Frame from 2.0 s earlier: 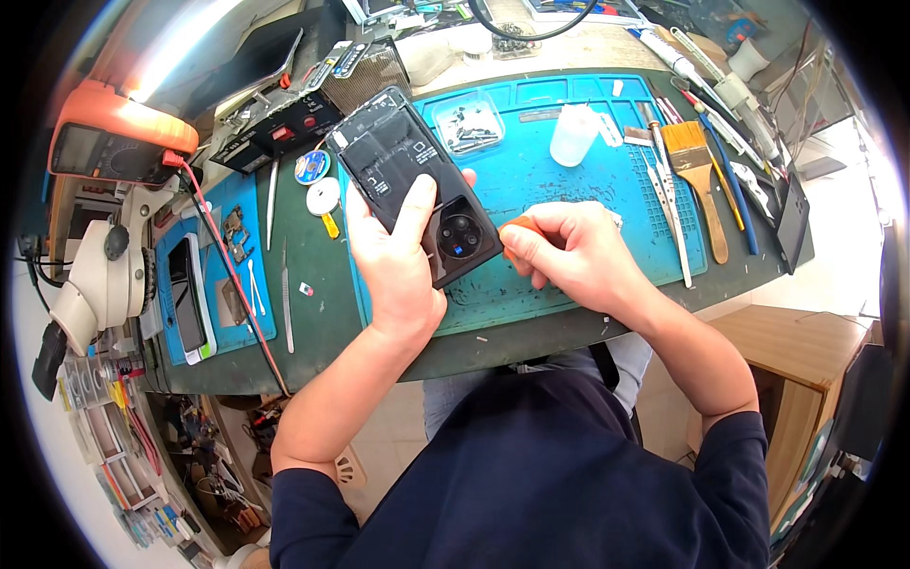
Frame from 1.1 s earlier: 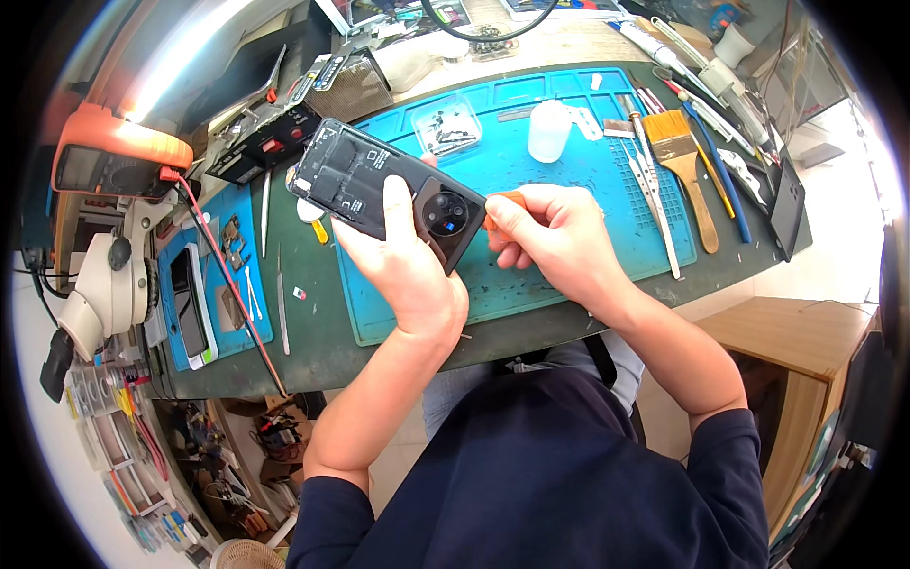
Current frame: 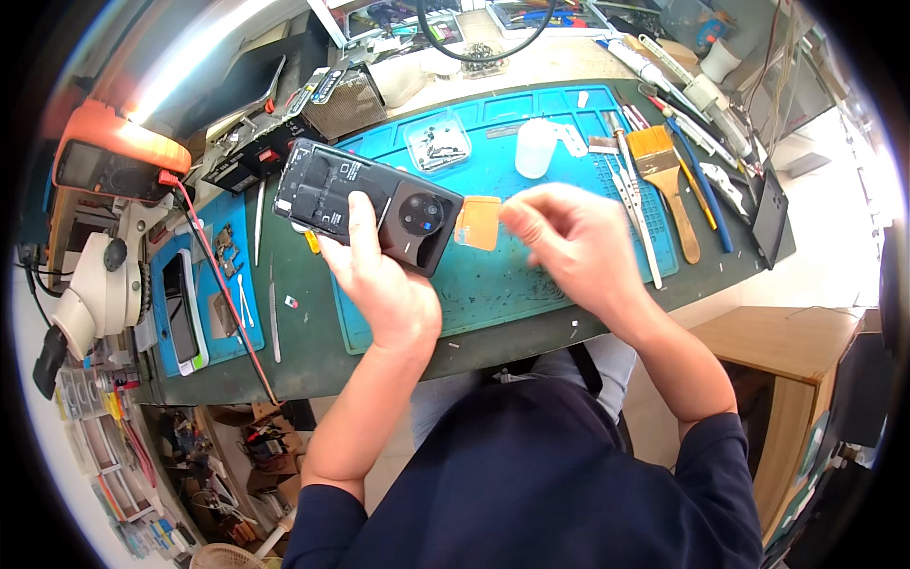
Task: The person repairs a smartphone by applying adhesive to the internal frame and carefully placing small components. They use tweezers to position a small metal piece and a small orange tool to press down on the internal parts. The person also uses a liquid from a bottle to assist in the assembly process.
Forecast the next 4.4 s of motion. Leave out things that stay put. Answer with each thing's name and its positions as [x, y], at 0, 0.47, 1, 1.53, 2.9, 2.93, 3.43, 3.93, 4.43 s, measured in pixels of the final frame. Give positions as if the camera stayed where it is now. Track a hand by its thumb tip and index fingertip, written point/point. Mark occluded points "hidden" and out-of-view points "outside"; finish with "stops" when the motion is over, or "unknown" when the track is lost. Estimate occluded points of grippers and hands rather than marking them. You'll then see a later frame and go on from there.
black smartphone: [368, 205] [386, 212] [386, 211] [387, 209] [443, 235] stops
orange plastic pry card: [478, 223] [497, 222] [500, 223] [502, 229] [538, 223] stops
translucent plastic squeeze bottle: [535, 149] [548, 174] [543, 174] [537, 146] [527, 147] stops
left hand: [360, 198]/[336, 176] [379, 222]/[366, 194] [380, 220]/[369, 195] [382, 212]/[370, 187] [449, 251]/[466, 196] stops
right hand: [504, 213]/[518, 202] [565, 189]/[530, 154] [574, 186]/[517, 166] [530, 172]/[548, 122] [535, 238]/[538, 229] [536, 238]/[540, 228] [545, 233]/[553, 222] [540, 233]/[545, 230] [546, 230]/[556, 218]

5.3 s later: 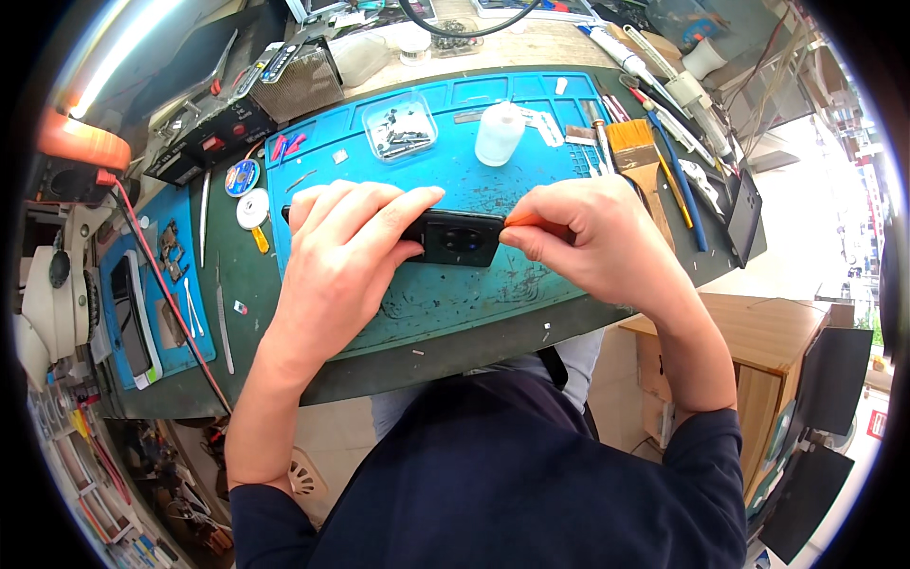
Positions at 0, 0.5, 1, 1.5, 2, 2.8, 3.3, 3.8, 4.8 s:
black smartphone: [411, 233] [409, 228] [409, 229] [411, 229] [409, 230] [411, 230] [411, 230] [410, 229] [377, 243]
orange plastic pry card: [520, 222] [510, 218] [515, 210] [531, 223] [527, 230] [511, 215] [518, 224] [517, 228] [479, 211]
translucent plastic squeeze bottle: [498, 135] [498, 135] [498, 135] [498, 135] [498, 135] [498, 135] [498, 135] [498, 135] [537, 175]
left hand: [409, 247]/[434, 194] [410, 245]/[432, 190] [409, 244]/[434, 190] [410, 244]/[434, 191] [408, 245]/[430, 190] [411, 246]/[434, 191] [411, 246]/[434, 190] [411, 243]/[436, 189] [383, 261]/[381, 200]
right hand: [511, 239]/[523, 228] [513, 233]/[515, 223] [517, 223]/[524, 212] [517, 239]/[523, 230] [507, 241]/[519, 238] [514, 231]/[527, 223] [507, 242]/[526, 234] [505, 247]/[519, 236] [541, 187]/[510, 151]

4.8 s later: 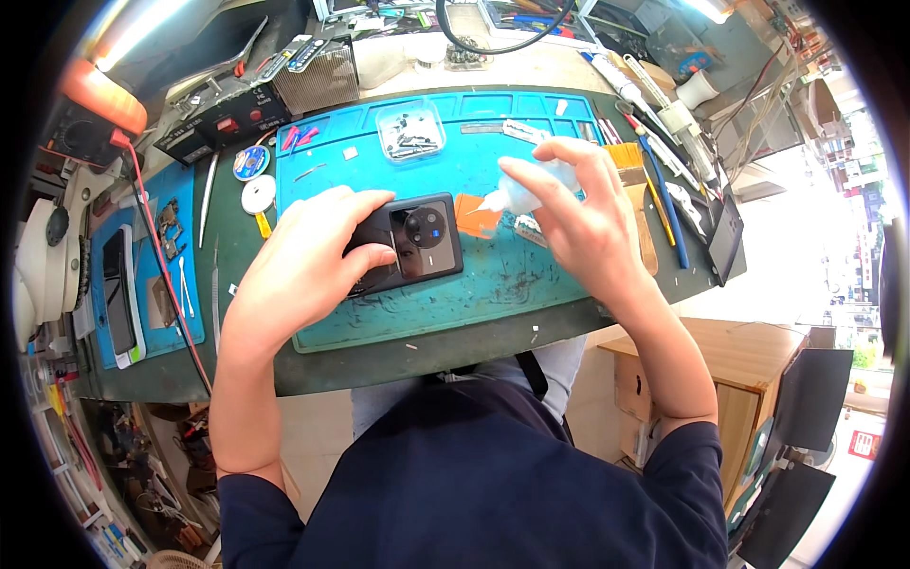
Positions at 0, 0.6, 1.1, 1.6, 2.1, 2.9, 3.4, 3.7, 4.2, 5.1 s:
orange plastic pry card: [478, 216] [474, 216] [485, 218] [493, 226] [492, 218] [491, 229] [486, 242] [486, 240] [475, 226] [473, 229]
translucent plastic squeeze bottle: [535, 186] [523, 196] [503, 146] [500, 152] [500, 152] [500, 152] [500, 152] [500, 152] [511, 156] [522, 203]
left hand: [383, 257]/[385, 198] [384, 258]/[388, 198] [389, 260]/[397, 200] [392, 248]/[413, 189] [392, 249]/[413, 190] [395, 247]/[414, 189] [394, 247]/[414, 188] [391, 243]/[411, 183] [383, 252]/[384, 196] [387, 254]/[386, 201]
right hand: [536, 198]/[512, 162] [538, 207]/[492, 172] [490, 173]/[506, 125] [486, 246]/[493, 236] [484, 237]/[487, 226] [487, 249]/[485, 238] [484, 260]/[488, 255] [481, 264]/[496, 257] [500, 184]/[499, 137] [535, 220]/[494, 192]

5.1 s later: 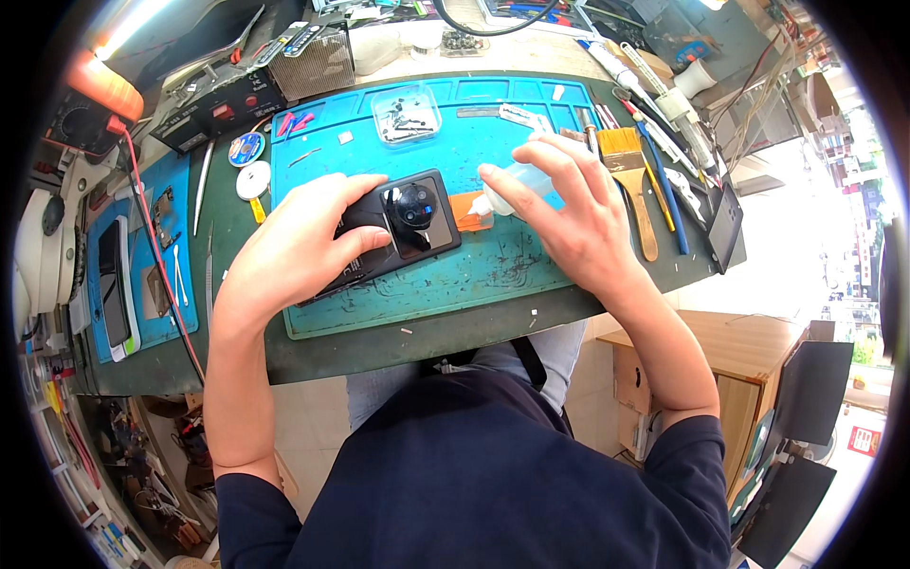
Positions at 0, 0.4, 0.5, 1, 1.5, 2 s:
black smartphone: [373, 223] [373, 223] [371, 223] [372, 205] [398, 207] [399, 205]
orange plastic pry card: [471, 212] [473, 213] [472, 212] [506, 201] [493, 214] [490, 216]
translucent plastic squeeze bottle: [520, 185] [526, 179] [522, 156] [498, 132] stops
left hand: [383, 238]/[383, 184] [383, 238]/[385, 179] [381, 238]/[384, 179] [390, 231]/[402, 152] [394, 223]/[420, 155] [393, 222]/[419, 154]
right hand: [534, 203]/[492, 174] [532, 191]/[501, 154] [522, 173]/[517, 121] [528, 153]/[529, 104] [489, 229]/[500, 221] [488, 232]/[494, 224]

